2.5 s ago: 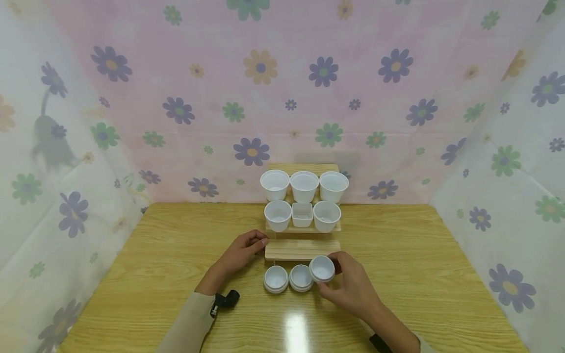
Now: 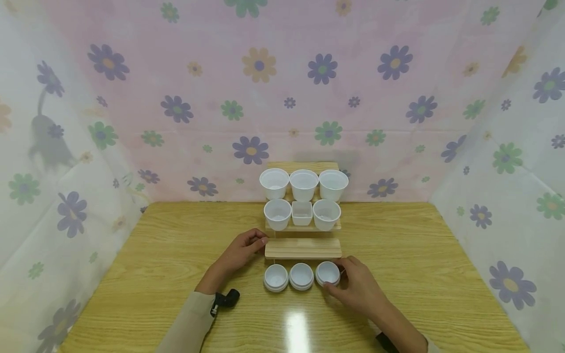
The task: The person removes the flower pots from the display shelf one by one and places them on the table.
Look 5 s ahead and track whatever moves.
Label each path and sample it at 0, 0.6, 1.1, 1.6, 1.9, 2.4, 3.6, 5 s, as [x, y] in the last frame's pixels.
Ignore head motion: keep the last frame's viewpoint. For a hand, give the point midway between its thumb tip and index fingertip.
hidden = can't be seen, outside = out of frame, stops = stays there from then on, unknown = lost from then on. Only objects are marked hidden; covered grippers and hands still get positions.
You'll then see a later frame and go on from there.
right hand: [322, 275] [327, 265] [335, 249] [335, 239] [333, 231] [331, 225] [321, 215] [322, 216]

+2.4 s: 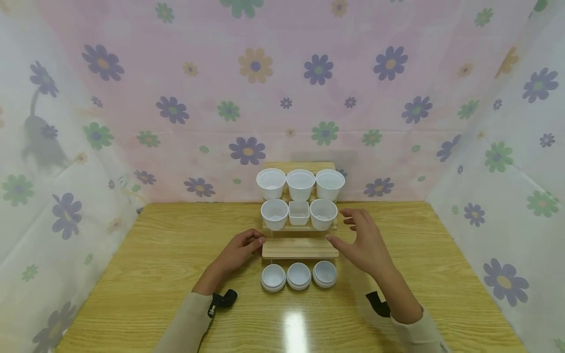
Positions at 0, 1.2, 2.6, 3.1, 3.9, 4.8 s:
round tapered white pot: [323, 215] [323, 214] [325, 216] [324, 219] [322, 226] [329, 239]
right hand: [328, 225] [318, 214] [319, 216] [318, 219] [316, 226] [323, 238]

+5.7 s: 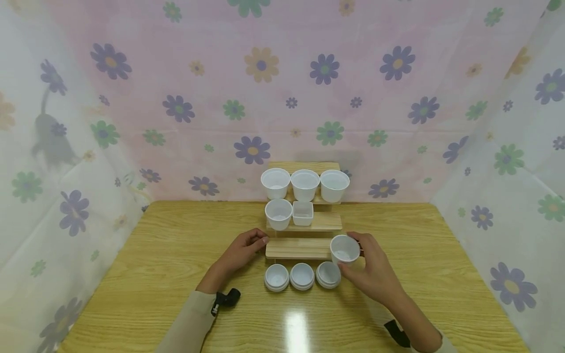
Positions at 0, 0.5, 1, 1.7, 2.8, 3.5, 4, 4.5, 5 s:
round tapered white pot: [345, 250] [346, 250] [351, 252] [358, 253] [357, 266] stops
right hand: [337, 249] [339, 249] [342, 252] [350, 254] [350, 267] [348, 266] [345, 256] [342, 248] [336, 241]

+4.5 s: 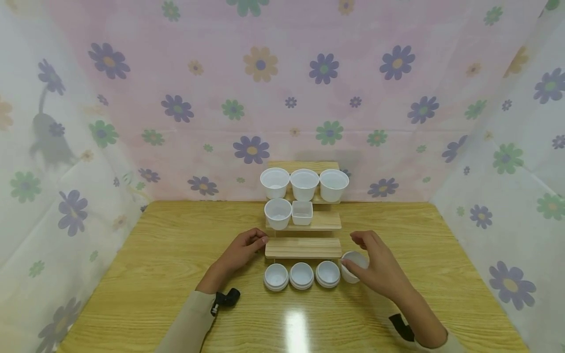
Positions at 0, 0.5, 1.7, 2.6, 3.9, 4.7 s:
right hand: [341, 248] [336, 241] [328, 232] [314, 224] [305, 212] [304, 211]

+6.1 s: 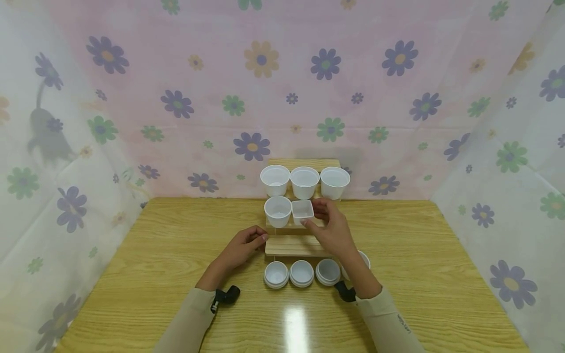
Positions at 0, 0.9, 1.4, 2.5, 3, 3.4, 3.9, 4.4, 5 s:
square white pot: [303, 212] [306, 215] [313, 217] [324, 225] [328, 225] [333, 230] [343, 239] [353, 244] [358, 249]
right hand: [301, 211] [303, 213] [310, 217] [323, 223] [325, 224] [330, 230] [341, 240] [349, 244] [355, 250]

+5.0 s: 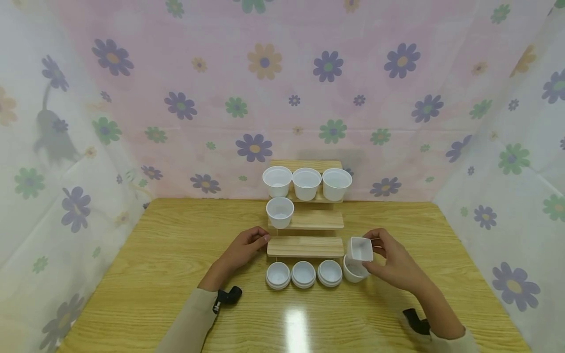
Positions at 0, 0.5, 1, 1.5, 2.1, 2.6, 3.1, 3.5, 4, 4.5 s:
square white pot: [360, 250] [368, 251] [378, 249] [385, 251] [386, 260] [383, 266] stops
right hand: [357, 251] [364, 252] [374, 251] [382, 253] [382, 261] [378, 267] [376, 265] [373, 260] [369, 260] [367, 258]

